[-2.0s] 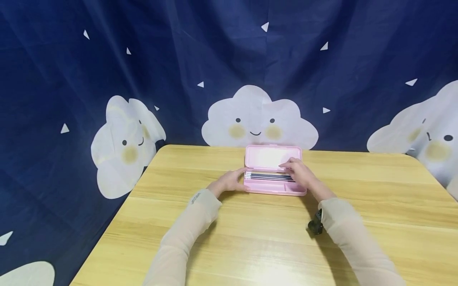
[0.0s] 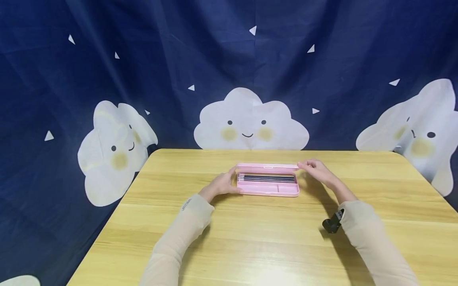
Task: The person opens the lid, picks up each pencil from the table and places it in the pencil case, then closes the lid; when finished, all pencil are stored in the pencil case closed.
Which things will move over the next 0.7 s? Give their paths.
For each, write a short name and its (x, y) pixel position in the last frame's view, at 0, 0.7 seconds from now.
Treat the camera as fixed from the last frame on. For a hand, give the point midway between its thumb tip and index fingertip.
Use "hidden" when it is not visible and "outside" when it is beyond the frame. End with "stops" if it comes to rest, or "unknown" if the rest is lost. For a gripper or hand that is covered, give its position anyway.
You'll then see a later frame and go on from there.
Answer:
right hand: (299, 166) (295, 181)

